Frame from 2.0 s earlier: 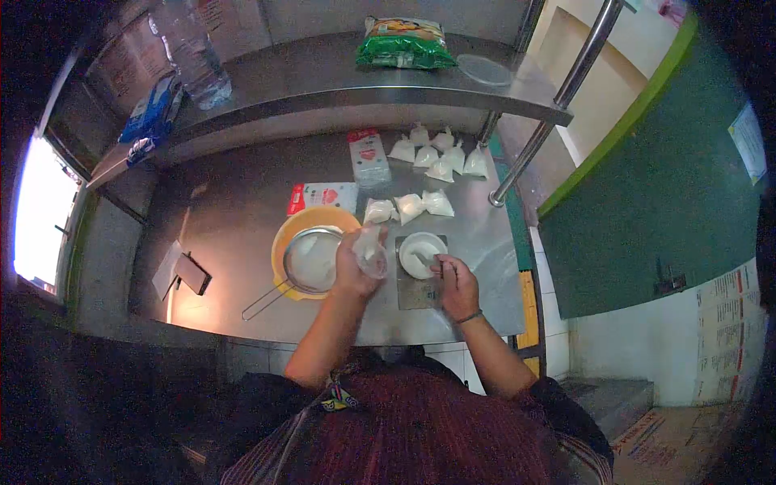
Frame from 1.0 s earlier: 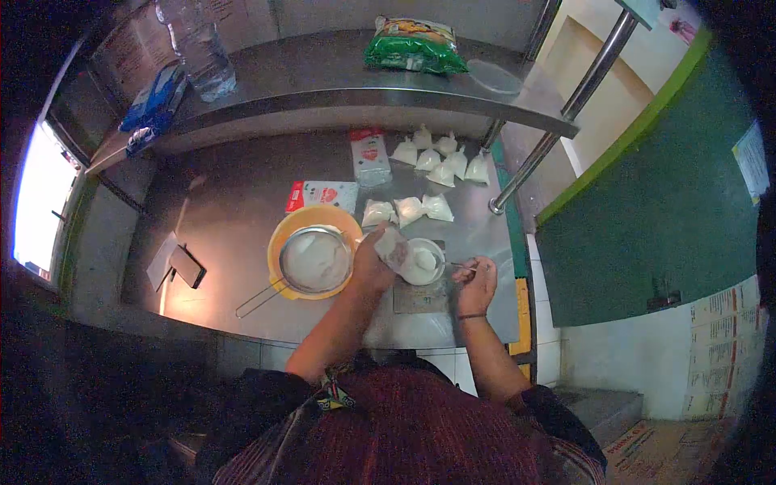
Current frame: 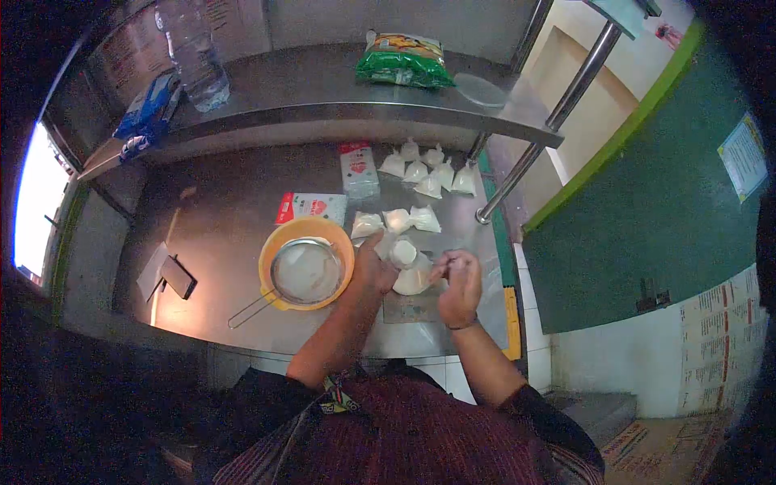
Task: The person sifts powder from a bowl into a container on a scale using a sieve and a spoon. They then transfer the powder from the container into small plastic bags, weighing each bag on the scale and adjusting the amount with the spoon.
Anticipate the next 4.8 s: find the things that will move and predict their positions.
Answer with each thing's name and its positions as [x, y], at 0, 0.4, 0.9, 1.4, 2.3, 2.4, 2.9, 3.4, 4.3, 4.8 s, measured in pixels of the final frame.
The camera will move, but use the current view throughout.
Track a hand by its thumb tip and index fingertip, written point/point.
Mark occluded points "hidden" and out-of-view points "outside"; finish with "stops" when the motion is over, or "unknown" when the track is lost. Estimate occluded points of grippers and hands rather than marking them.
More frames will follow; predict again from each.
small clear plastic bag: [388, 247] [390, 252] [388, 278] [391, 286] [388, 263] [387, 261] [391, 258] [387, 259] [391, 267] [385, 264]
metal spoon: [427, 258] [412, 268] [427, 275] [425, 286] [447, 269] [444, 267] [427, 270] [405, 274] [405, 285] [403, 283]
left hand: [379, 226]/[393, 224] [380, 231]/[393, 229] [380, 256]/[395, 256] [379, 260]/[391, 256] [374, 241]/[387, 238] [376, 241]/[388, 239] [378, 238]/[394, 236] [388, 247]/[397, 245] [380, 247]/[397, 246] [373, 245]/[388, 245]
right hand: [467, 255]/[454, 254] [424, 295]/[419, 283] [439, 288]/[434, 285] [447, 282]/[436, 283] [493, 269]/[484, 266] [492, 267]/[482, 264] [474, 263]/[460, 260] [423, 290]/[414, 285] [418, 295]/[415, 292] [424, 300]/[418, 296]

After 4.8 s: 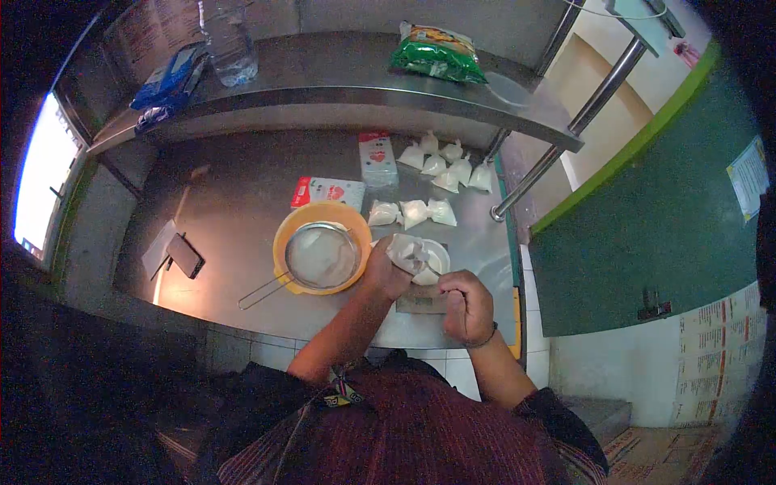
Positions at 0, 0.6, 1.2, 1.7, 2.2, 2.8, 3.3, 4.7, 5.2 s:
metal spoon: [430, 269] [422, 275] [421, 278] [425, 276] [439, 277] [451, 266] [436, 274] [464, 254] [434, 252]
left hand: [394, 233]/[409, 234] [387, 233]/[404, 232] [374, 239]/[400, 236] [381, 241]/[403, 243] [388, 240]/[406, 240] [400, 248]/[409, 245] [397, 248]/[407, 247] [404, 241]/[401, 231] [415, 237]/[415, 230]
right hand: [451, 287]/[444, 283] [441, 282]/[435, 278] [448, 287]/[440, 283] [450, 283]/[441, 279] [467, 296]/[456, 289] [473, 274]/[467, 265] [450, 284]/[443, 279] [510, 250]/[503, 243] [453, 252]/[446, 249]

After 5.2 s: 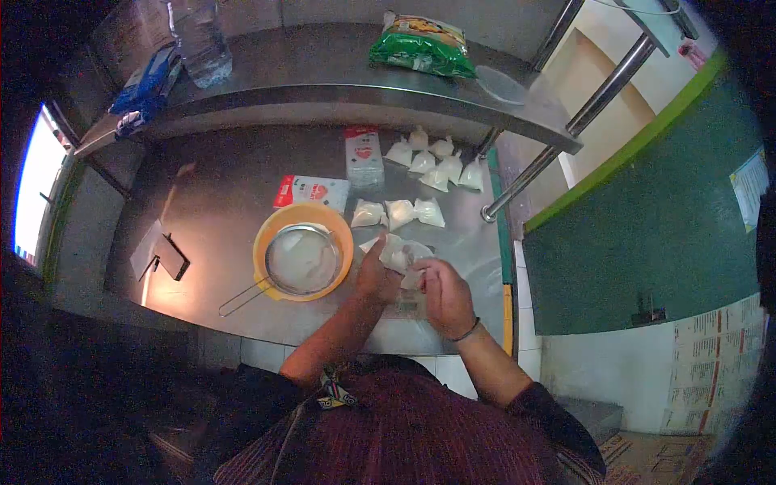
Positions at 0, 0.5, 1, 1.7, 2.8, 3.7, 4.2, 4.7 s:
small clear plastic bag: [394, 253] [385, 257] [381, 266] [384, 271] [392, 261] stops
metal spoon: [413, 263] [426, 263] [420, 268] [431, 282] [439, 273] [416, 275] [418, 287] [414, 286]
left hand: [396, 244]/[397, 235] [369, 238]/[384, 235] [367, 244]/[381, 243] [386, 264]/[390, 256] [387, 244]/[395, 238] [378, 241]/[393, 241] stops
right hand: [434, 265]/[426, 260] [458, 282]/[449, 272] [435, 271]/[430, 265] [458, 267]/[451, 266] [488, 261]/[479, 257] [438, 289]/[428, 285] [442, 307]/[435, 300] [433, 301]/[425, 295]

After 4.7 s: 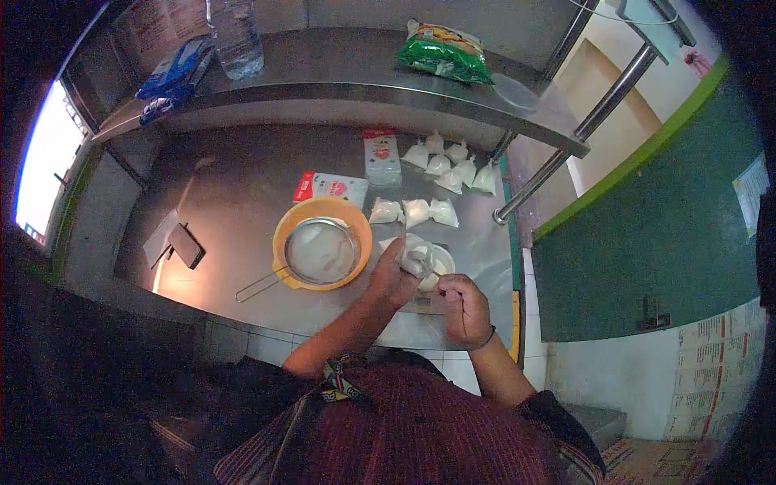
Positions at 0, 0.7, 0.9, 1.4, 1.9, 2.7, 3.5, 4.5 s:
small clear plastic bag: [415, 256] [407, 256] [411, 257] [413, 259] [408, 258] [399, 268] [405, 270] [408, 272]
metal spoon: [433, 273] [435, 275] [432, 275] [431, 272] [436, 264] [441, 275] [449, 265] [453, 280]
left hand: [400, 233]/[413, 234] [392, 233]/[414, 236] [391, 233]/[413, 235] [393, 232]/[418, 235] [388, 235]/[412, 235] [381, 243]/[403, 246] [386, 252]/[404, 253] [395, 253]/[411, 254]
right hand: [450, 287]/[443, 282] [461, 282]/[452, 278] [456, 282]/[446, 280] [451, 275]/[443, 275] [463, 273]/[455, 269] [453, 284]/[450, 272] [460, 272]/[455, 264] [474, 279]/[472, 273]

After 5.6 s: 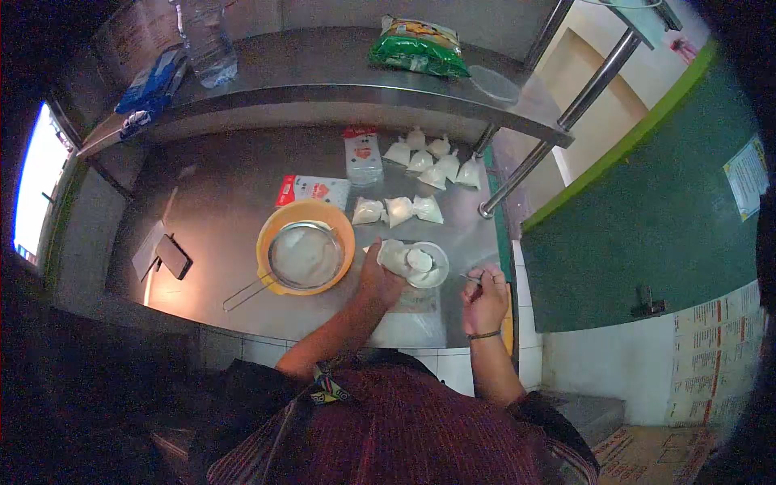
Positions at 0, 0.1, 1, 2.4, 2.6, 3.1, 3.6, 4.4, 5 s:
small clear plastic bag: [393, 257] [392, 257] [390, 259] [398, 262] [398, 264] [402, 267] [395, 261] [376, 259] [286, 253]
metal spoon: [449, 270] [445, 271] [431, 277] [429, 262] [442, 263] [439, 278] [449, 270] [423, 274] [284, 263]
left hand: [380, 237]/[400, 237] [380, 239]/[400, 239] [377, 241]/[393, 241] [409, 263]/[403, 246] [392, 246]/[399, 242] [386, 247]/[405, 247] [393, 248]/[400, 244] [355, 241]/[376, 236] [261, 240]/[288, 228]
right hand: [486, 269]/[485, 262] [483, 267]/[481, 261] [475, 291]/[465, 281] [438, 272]/[434, 264] [455, 267]/[452, 262] [463, 276]/[457, 274] [482, 274]/[478, 269] [454, 270]/[448, 262] [304, 271]/[295, 265]

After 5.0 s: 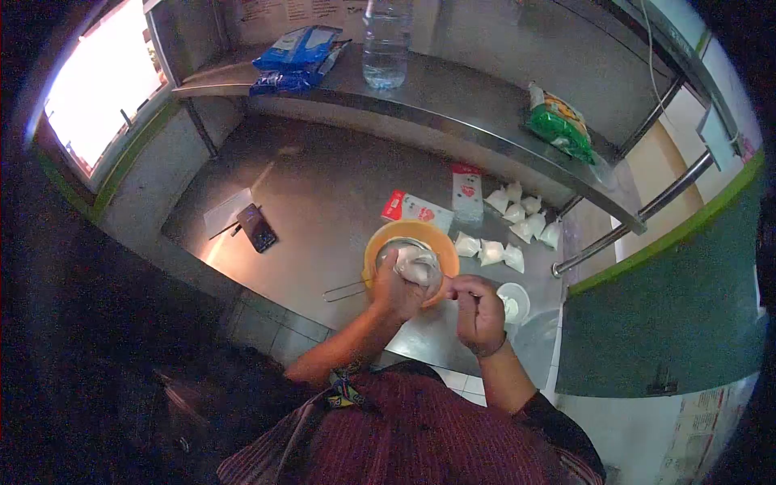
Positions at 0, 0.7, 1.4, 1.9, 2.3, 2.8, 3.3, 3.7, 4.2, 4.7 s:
small clear plastic bag: [413, 266] [409, 263] [470, 299] [483, 305] [474, 310] [469, 325] stops
metal spoon: [440, 276] [422, 267] [535, 308] [526, 303] [558, 339] hidden hidden hidden hidden [530, 344]
left hand: [393, 247]/[422, 244] [392, 237]/[417, 241] [465, 271]/[480, 280] [478, 284]/[492, 289] [469, 288]/[483, 294] [469, 301]/[476, 309] [458, 298]/[470, 308] stops
right hand: [458, 288]/[451, 281] [442, 283]/[438, 277] [557, 320]/[552, 312] [536, 310]/[532, 302] [583, 299]/[576, 298] [519, 313]/[526, 313] [513, 314]/[520, 312] [515, 312]/[520, 311] [513, 313]/[518, 312] [548, 304]/[541, 307]

